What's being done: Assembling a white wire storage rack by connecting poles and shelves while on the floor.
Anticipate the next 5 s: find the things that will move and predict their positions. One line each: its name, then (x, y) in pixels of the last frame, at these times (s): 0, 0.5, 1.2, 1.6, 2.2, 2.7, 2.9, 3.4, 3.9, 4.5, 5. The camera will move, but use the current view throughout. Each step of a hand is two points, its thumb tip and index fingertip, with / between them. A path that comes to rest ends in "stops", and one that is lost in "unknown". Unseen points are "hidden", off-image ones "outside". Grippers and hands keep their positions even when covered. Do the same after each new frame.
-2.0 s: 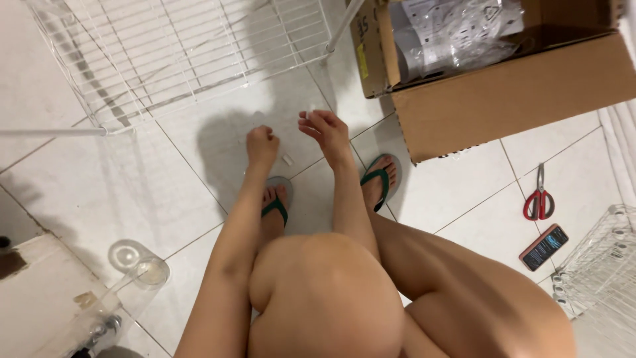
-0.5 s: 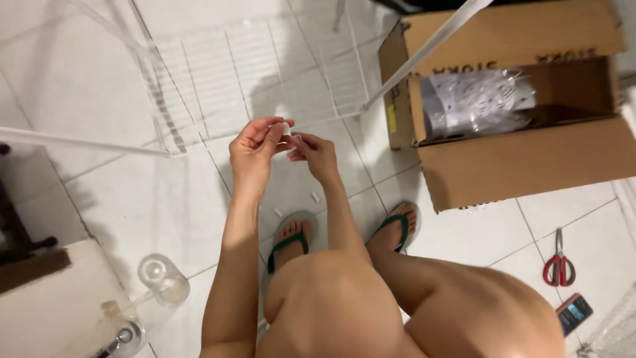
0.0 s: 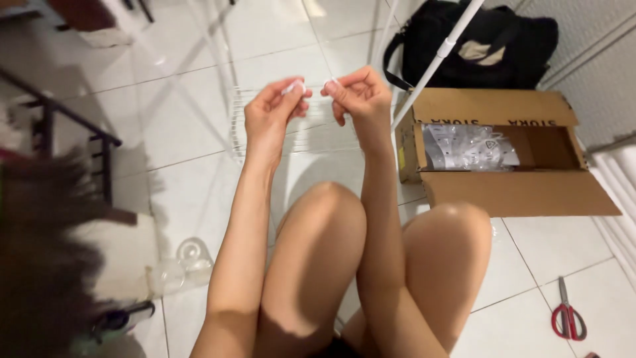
white plastic sleeve clip half: (294, 87) (268, 75) (261, 42) (259, 46) (277, 63) (264, 72) (261, 48) (260, 24) (172, 2) outside outside
white plastic sleeve clip half: (331, 85) (311, 79) (280, 55) (280, 51) (282, 34) (264, 49) (262, 28) (263, 25) outside outside outside
left hand: (296, 87)/(300, 79) (265, 75)/(285, 68) (260, 49)/(253, 48) (259, 54)/(249, 52) (283, 57)/(272, 59) (263, 69)/(259, 67) (263, 50)/(254, 45) (259, 37)/(256, 12) (178, 7)/(169, 4) outside outside
right hand: (332, 82)/(342, 85) (312, 84)/(313, 64) (284, 50)/(280, 49) (281, 48)/(283, 45) (290, 47)/(293, 40) (262, 76)/(265, 58) (263, 47)/(268, 25) (264, 33)/(264, 19) (220, 6)/outside outside outside

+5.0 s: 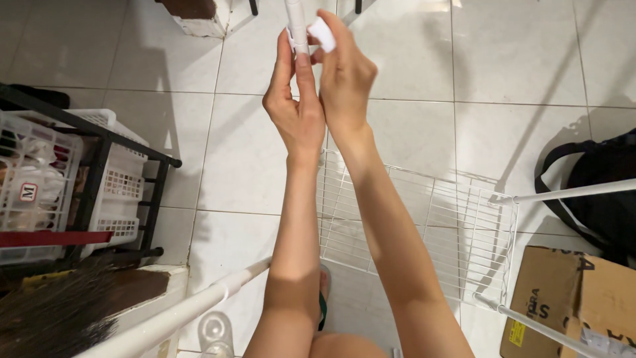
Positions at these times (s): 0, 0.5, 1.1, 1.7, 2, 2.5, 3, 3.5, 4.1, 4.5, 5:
white plastic sleeve clip half: (322, 34) (304, 49) (315, 37) (311, 39) (308, 39) (306, 38) (299, 44) (306, 39) (304, 44) (300, 43) hidden
left hand: (302, 60)/(285, 31) (315, 50)/(299, 32) (319, 41)/(301, 22) (313, 45)/(299, 30) (306, 48)/(294, 29) (301, 52)/(303, 43) (302, 48)/(287, 27) (304, 45)/(296, 24) (302, 51)/(292, 30) (296, 52)/(287, 32) (298, 46)/(293, 36)
right hand: (325, 41)/(324, 12) (304, 55)/(311, 23) (315, 45)/(331, 8) (317, 59)/(315, 28) (321, 41)/(311, 19) (311, 53)/(305, 21) (307, 56)/(303, 45) (305, 71)/(296, 63) (309, 74)/(298, 63) (307, 74)/(294, 66) (309, 63)/(296, 59)

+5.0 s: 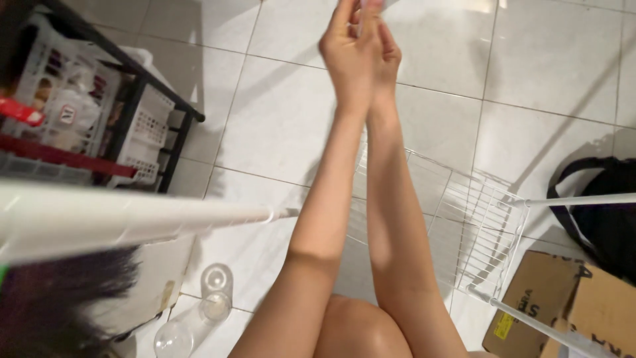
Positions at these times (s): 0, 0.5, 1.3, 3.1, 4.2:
white plastic sleeve clip half: hidden (346, 308) (346, 308) (346, 308) (451, 283)
right hand: (368, 26)/(357, 20) (374, 123)/(380, 113) (362, 187)/(361, 184) (427, 222)/(423, 214) (439, 277)/(447, 272)

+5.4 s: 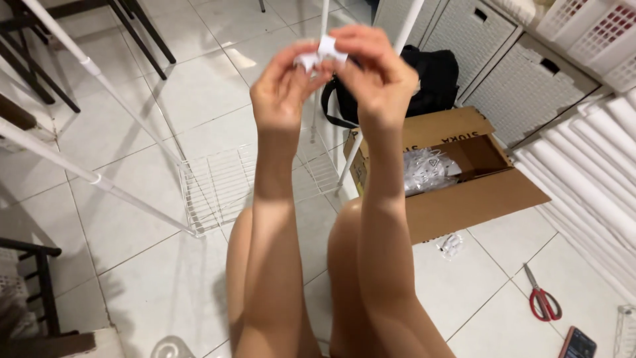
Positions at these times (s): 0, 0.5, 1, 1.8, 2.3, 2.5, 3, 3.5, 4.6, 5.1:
white plastic sleeve clip half: (307, 62) (271, 112) (267, 99) (292, 98) (296, 69) (302, 63) (304, 65) (300, 58) (309, 38) (307, 36)
white plastic sleeve clip half: (332, 48) (301, 108) (290, 104) (293, 95) (285, 64) (286, 59) (296, 40) (293, 41) (302, 25) (297, 22)
left hand: (305, 66)/(313, 48) (278, 109)/(284, 104) (273, 109)/(265, 81) (291, 101)/(285, 84) (294, 69)/(292, 66) (299, 60)/(297, 54) (300, 59)/(304, 54) (298, 54)/(299, 58) (306, 46)/(304, 33) (309, 44)/(302, 32)
right hand: (336, 65)/(338, 50) (322, 121)/(326, 105) (311, 124)/(315, 98) (317, 108)/(325, 89) (303, 79)/(308, 71) (306, 72)/(311, 68) (310, 61)/(315, 55) (307, 61)/(310, 58) (318, 48)/(323, 42) (318, 43)/(320, 39)

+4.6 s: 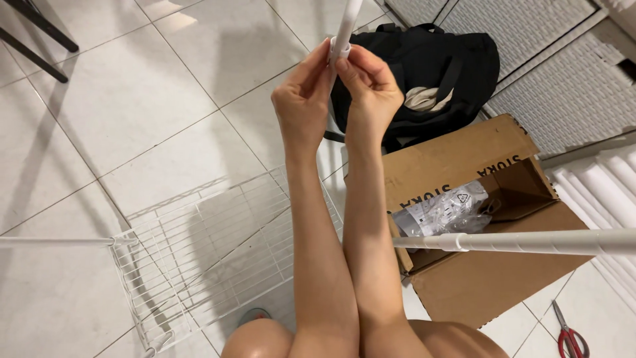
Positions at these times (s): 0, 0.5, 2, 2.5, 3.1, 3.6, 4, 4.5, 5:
left hand: (329, 63)/(325, 38) (335, 64)/(322, 38) (331, 65)/(319, 35) (334, 71)/(316, 49) (329, 73)/(317, 47) (328, 75)/(321, 53) (329, 67)/(337, 59) (332, 67)/(346, 72) (327, 66)/(348, 76)
right hand: (345, 61)/(354, 48) (347, 54)/(351, 47) (345, 52)/(330, 43) (342, 53)/(323, 47) (342, 50)/(320, 55) (342, 50)/(322, 59) (345, 54)/(324, 56) (345, 57)/(327, 59) (347, 49)/(323, 49)

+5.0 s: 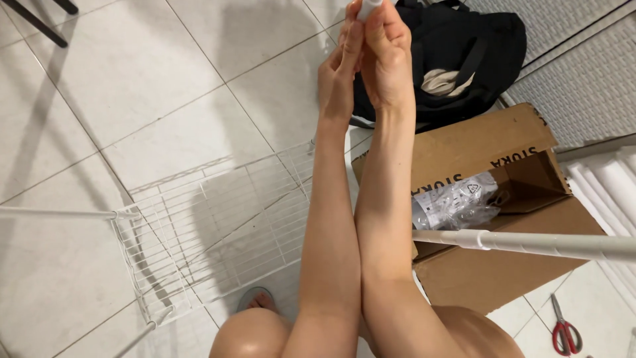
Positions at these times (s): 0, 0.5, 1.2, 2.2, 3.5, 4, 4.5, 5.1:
left hand: (353, 31)/(372, 46) (334, 33)/(361, 50) (332, 66)/(332, 60) (445, 202)/(446, 179) (435, 194)/(446, 179) (448, 199)/(460, 188) (454, 205)/(467, 191) (450, 196)/(461, 186)
right hand: (381, 11)/(353, 10) (398, 5)/(370, 5) (367, 64)/(374, 36) (453, 204)/(467, 186) (434, 200)/(455, 183) (442, 211)/(453, 175) (444, 213)/(450, 180) (444, 210)/(449, 174)

